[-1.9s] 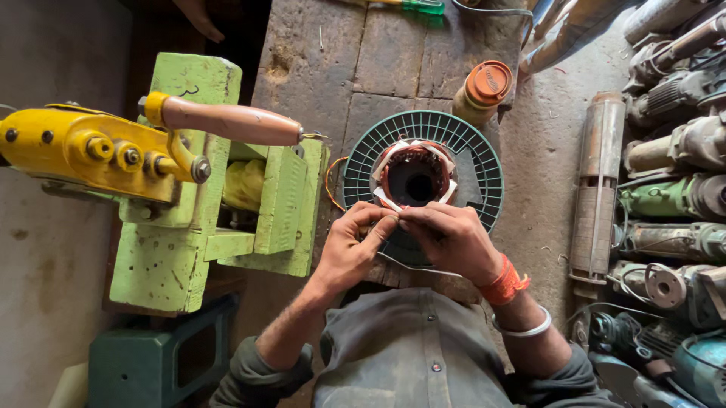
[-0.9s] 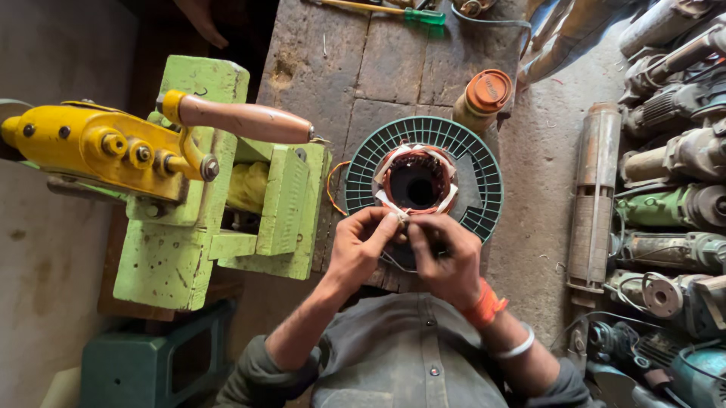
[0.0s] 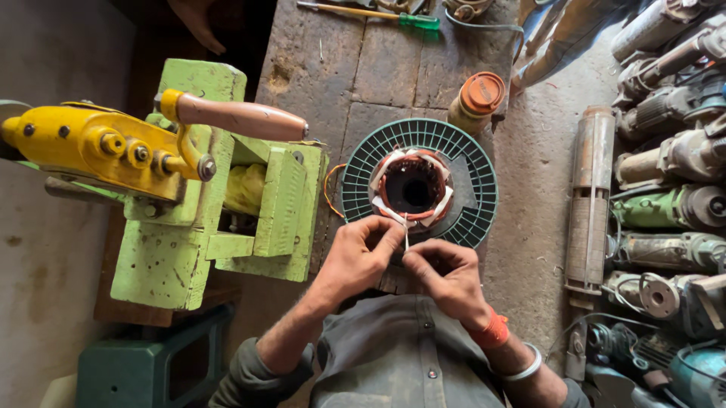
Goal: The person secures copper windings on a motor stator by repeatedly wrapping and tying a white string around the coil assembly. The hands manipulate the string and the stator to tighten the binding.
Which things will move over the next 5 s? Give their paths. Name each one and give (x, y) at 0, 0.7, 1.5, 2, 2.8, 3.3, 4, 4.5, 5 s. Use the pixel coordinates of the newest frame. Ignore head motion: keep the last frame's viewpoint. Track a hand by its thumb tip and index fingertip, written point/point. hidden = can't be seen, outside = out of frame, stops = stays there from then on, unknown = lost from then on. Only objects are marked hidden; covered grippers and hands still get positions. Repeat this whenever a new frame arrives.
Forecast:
white binding string: (406, 238) (406, 226) (409, 229) (416, 245) (434, 229) (428, 229) (446, 231) (428, 227) (426, 217)
left hand: (399, 230)/(402, 231) (401, 228)/(398, 227) (407, 253)/(406, 238) (398, 259)/(397, 251) (413, 237)/(418, 219) (416, 226)/(419, 214) (425, 229)/(423, 214) (417, 233)/(416, 216) (414, 230)/(414, 216)
right hand: (409, 258)/(405, 252) (417, 239)/(418, 212) (414, 238)/(416, 226) (426, 244)/(418, 246) (454, 242)/(443, 242) (465, 258)/(472, 278) (492, 229)/(473, 209) (433, 238)/(435, 230) (428, 220)/(426, 214)

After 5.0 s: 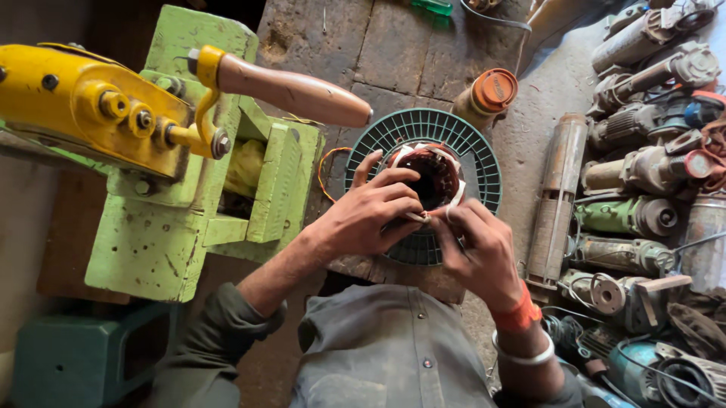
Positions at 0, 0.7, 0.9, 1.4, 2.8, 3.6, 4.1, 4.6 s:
white binding string: (431, 216) (443, 222) (444, 224) (433, 218) (431, 239) (510, 311) (469, 318) (444, 286)
left hand: (416, 228)/(418, 214) (421, 231)/(427, 225) (424, 237)/(429, 231) (419, 230)/(419, 217) (419, 232)/(417, 223) (408, 247)/(430, 202) (401, 354)/(383, 330) (431, 262)/(434, 245)
right hand: (434, 220)/(433, 213) (430, 230)/(436, 222) (429, 230)/(432, 220) (435, 219)/(440, 217) (429, 248)/(438, 253) (589, 402)/(585, 392) (647, 269)/(648, 282) (466, 275)/(467, 267)

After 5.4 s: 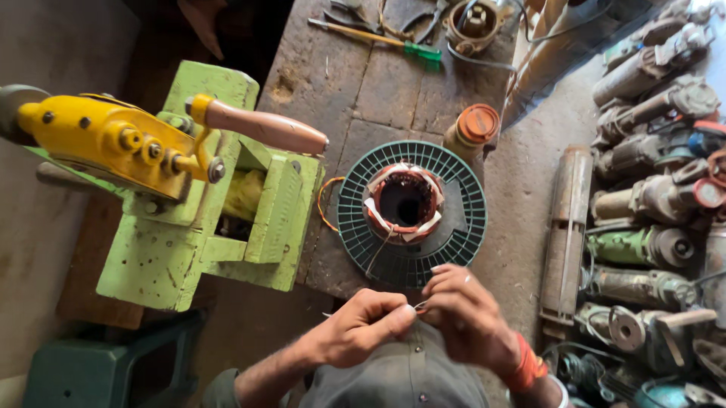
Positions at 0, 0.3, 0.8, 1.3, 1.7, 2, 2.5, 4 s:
white binding string: (417, 306) (423, 297) (436, 278) (426, 271) (425, 269) (403, 248) (465, 275) (449, 285)
left hand: (411, 312)/(397, 336) (392, 304)/(374, 321) (431, 285)/(430, 264) (402, 282)/(408, 257) (400, 270)/(406, 253) (418, 287)/(412, 281) (421, 297)/(417, 294) (423, 282)/(462, 239)
right hand: (434, 303)/(434, 300) (540, 252)/(530, 253) (462, 219)/(465, 209) (441, 218)/(440, 209) (434, 224)/(424, 212) (433, 238)/(422, 226) (678, 315)/(664, 301) (443, 298)/(462, 267)

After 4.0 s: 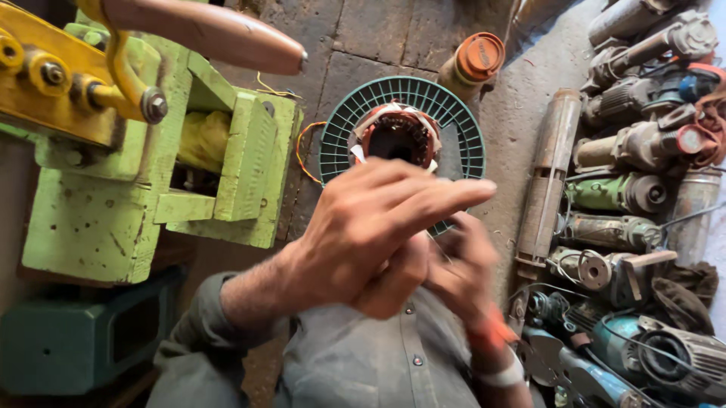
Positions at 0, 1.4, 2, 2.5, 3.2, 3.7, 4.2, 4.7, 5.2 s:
white binding string: (437, 236) (418, 200) (421, 194) (417, 201) (423, 193) (429, 191) (432, 194) (501, 288) (465, 295)
motor stator with copper windings: (396, 143) (406, 152) (406, 152) (403, 156) (409, 151) (403, 147) (404, 148) (390, 146) (396, 151)
left hand: (415, 233)/(464, 182) (407, 199)/(402, 188) (404, 198)/(395, 190) (407, 204)/(401, 193) (405, 202)/(396, 193) (412, 207)/(412, 182) (420, 200)/(411, 183) (389, 193)/(393, 173) (397, 312)/(392, 302)
right hand: (426, 249)/(448, 217) (421, 218)/(431, 210) (439, 201)/(446, 199) (427, 211)/(438, 213) (441, 200)/(459, 210) (441, 201)/(446, 196) (443, 211)/(447, 198) (569, 360)/(571, 348) (605, 259)/(586, 272)

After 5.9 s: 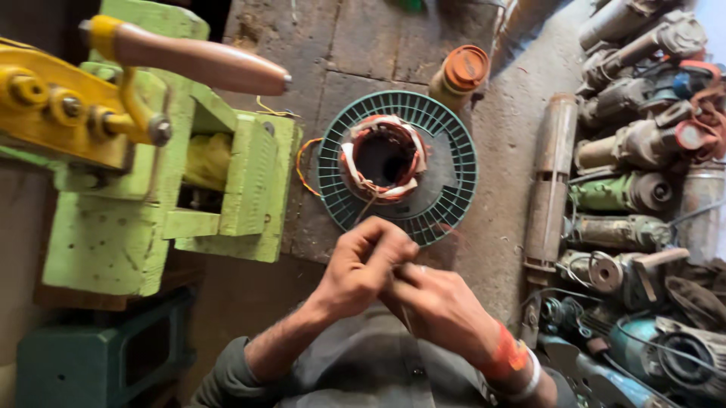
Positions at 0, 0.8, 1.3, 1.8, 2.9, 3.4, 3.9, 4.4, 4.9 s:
white binding string: (365, 213) (348, 225) (394, 232) (380, 229) (449, 246) (405, 265) (429, 240) (427, 234) (424, 230)
left hand: (403, 240)/(407, 246) (401, 256)/(394, 254) (382, 230)/(378, 214) (364, 236)/(370, 209) (408, 284)/(405, 282) (411, 320)/(412, 311) (372, 253)/(376, 205) (396, 218)/(428, 163) (388, 213)/(382, 195)
right hand: (386, 303)/(384, 294) (424, 241)/(426, 233) (415, 180)/(413, 164) (408, 176)/(391, 163) (518, 261)/(517, 249) (435, 282)/(419, 278) (511, 290)/(503, 290) (386, 239)/(404, 218) (486, 239)/(501, 221)

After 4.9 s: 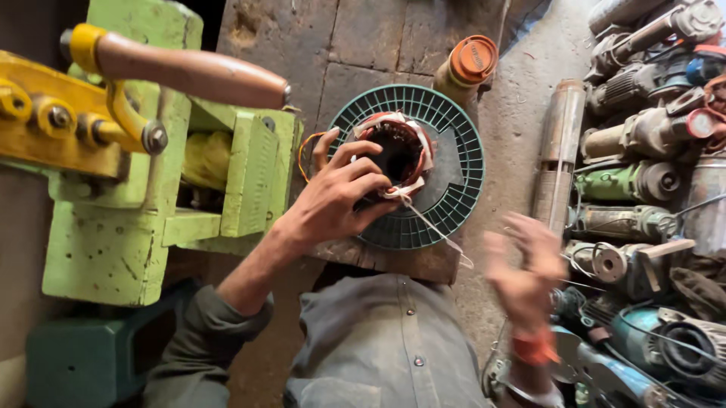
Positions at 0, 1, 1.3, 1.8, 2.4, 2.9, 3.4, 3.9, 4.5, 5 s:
white binding string: (431, 227) (428, 204) (431, 205) (410, 194) (419, 197) (414, 177) (476, 232) (488, 298) (483, 302) (352, 274)
motor stator with copper windings: (389, 156) (388, 156) (391, 155) (388, 152) (394, 151) (387, 151) (393, 157) (373, 156) stops
left hand: (394, 209)/(389, 190) (399, 209)/(393, 199) (402, 219)/(397, 196) (406, 202)/(393, 194) (404, 210)/(394, 198) (404, 199)/(405, 187) (398, 207)/(408, 174) (421, 334)/(403, 311) (391, 287)/(391, 260) (359, 220)/(365, 245)
right hand: (493, 236)/(509, 219) (464, 179)/(476, 203) (458, 211)/(480, 231) (414, 204)/(413, 197) (419, 207)/(424, 204) (418, 189)/(408, 172) (604, 326)/(588, 310) (621, 258)/(616, 269) (540, 223)/(554, 224) (397, 295)/(393, 286)

